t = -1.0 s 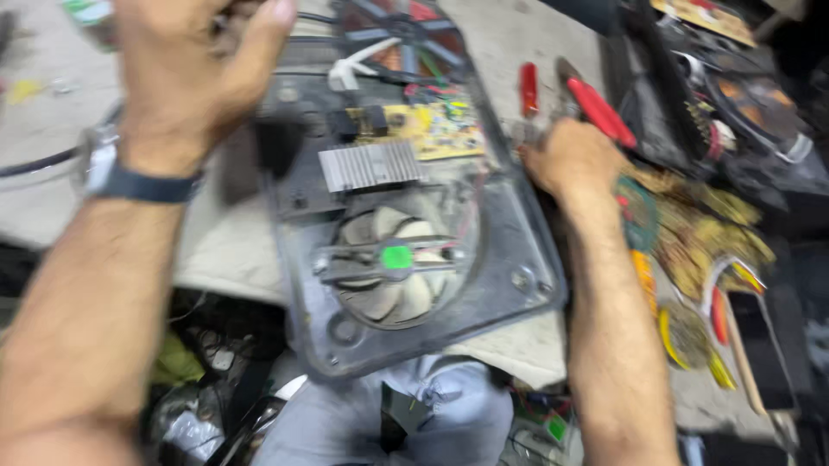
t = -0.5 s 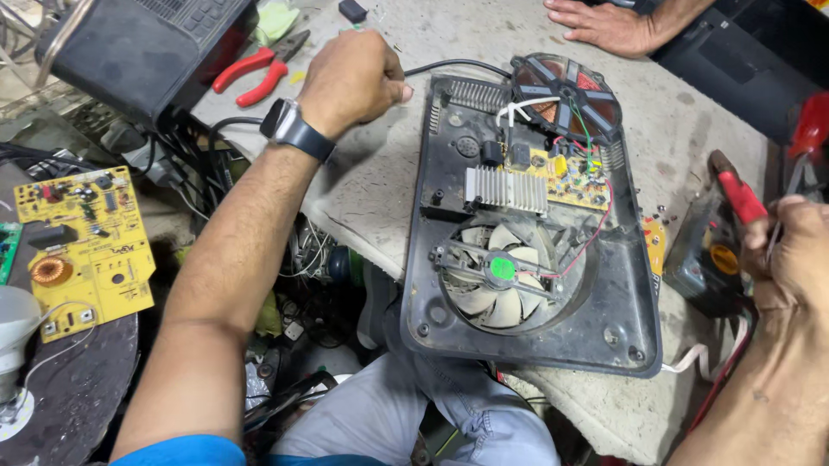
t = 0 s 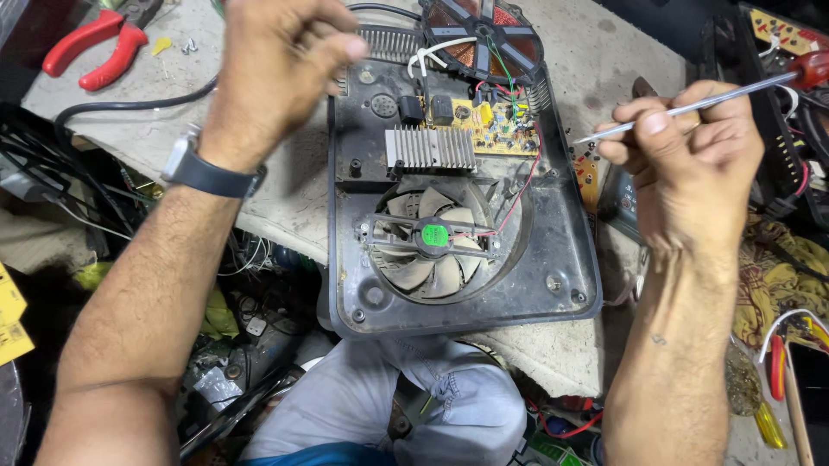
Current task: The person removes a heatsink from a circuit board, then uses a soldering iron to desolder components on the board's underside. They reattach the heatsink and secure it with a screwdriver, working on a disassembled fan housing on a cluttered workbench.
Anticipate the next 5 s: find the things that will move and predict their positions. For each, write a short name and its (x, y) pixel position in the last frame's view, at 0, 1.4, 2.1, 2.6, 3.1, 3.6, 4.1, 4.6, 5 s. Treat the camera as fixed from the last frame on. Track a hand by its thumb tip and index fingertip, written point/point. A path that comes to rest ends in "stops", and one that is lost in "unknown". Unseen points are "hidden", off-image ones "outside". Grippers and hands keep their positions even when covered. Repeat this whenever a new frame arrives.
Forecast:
red-handled screwdriver: (775, 82) (705, 102) (703, 97) (588, 105) (583, 114) (579, 121) (575, 130) (564, 130) (597, 124)
left hand: (355, 46)/(354, 42) (483, 164)/(516, 100) (464, 115)/(475, 45) (447, 167)/(447, 153) (451, 219)/(453, 207) (421, 199)/(411, 187) (436, 218)/(434, 201) (400, 210)/(436, 202) (418, 226)/(457, 202)
right hand: (653, 106)/(676, 107) (557, 138)/(594, 129) (563, 133)/(595, 121) (549, 141)/(553, 136) (535, 149)/(546, 144) (536, 154)/(548, 152) (538, 149)/(543, 156) (543, 150)/(542, 165) (564, 134)/(555, 144)

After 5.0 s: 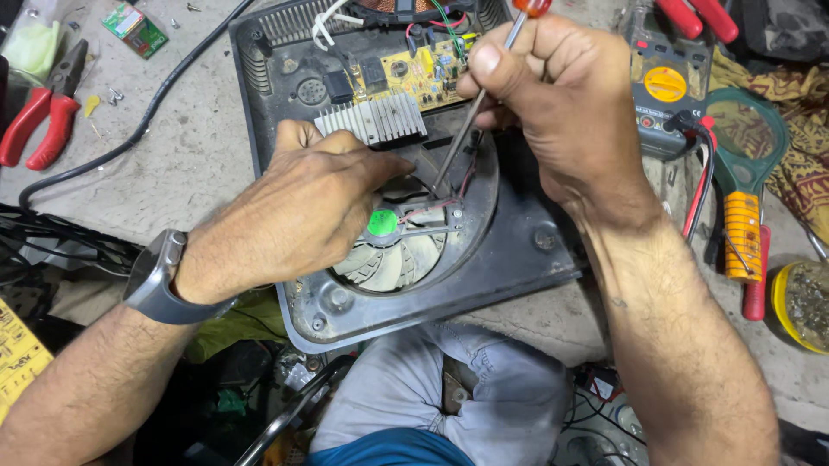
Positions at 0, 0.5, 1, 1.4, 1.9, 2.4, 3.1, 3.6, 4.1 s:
red-handled screwdriver: (521, 18) outside (547, 51) (505, 44) (495, 4) (517, 21) (515, 25) (538, 46) (559, 29)
left hand: (360, 208)/(401, 167) (347, 190)/(387, 120) (346, 209)/(361, 175) (338, 210)/(361, 154) (382, 172)/(376, 178) (394, 184)/(400, 180) (402, 167)/(399, 171) (386, 185)/(387, 177) (416, 101)/(417, 75)
right hand: (484, 47)/(482, 63) (485, 71)/(511, 50) (527, 73)/(561, 52) (471, 111)/(502, 90) (444, 98)/(463, 65) (449, 108)/(471, 92) (445, 106)/(471, 80) (462, 104)/(493, 91) (535, 16)/(544, 23)

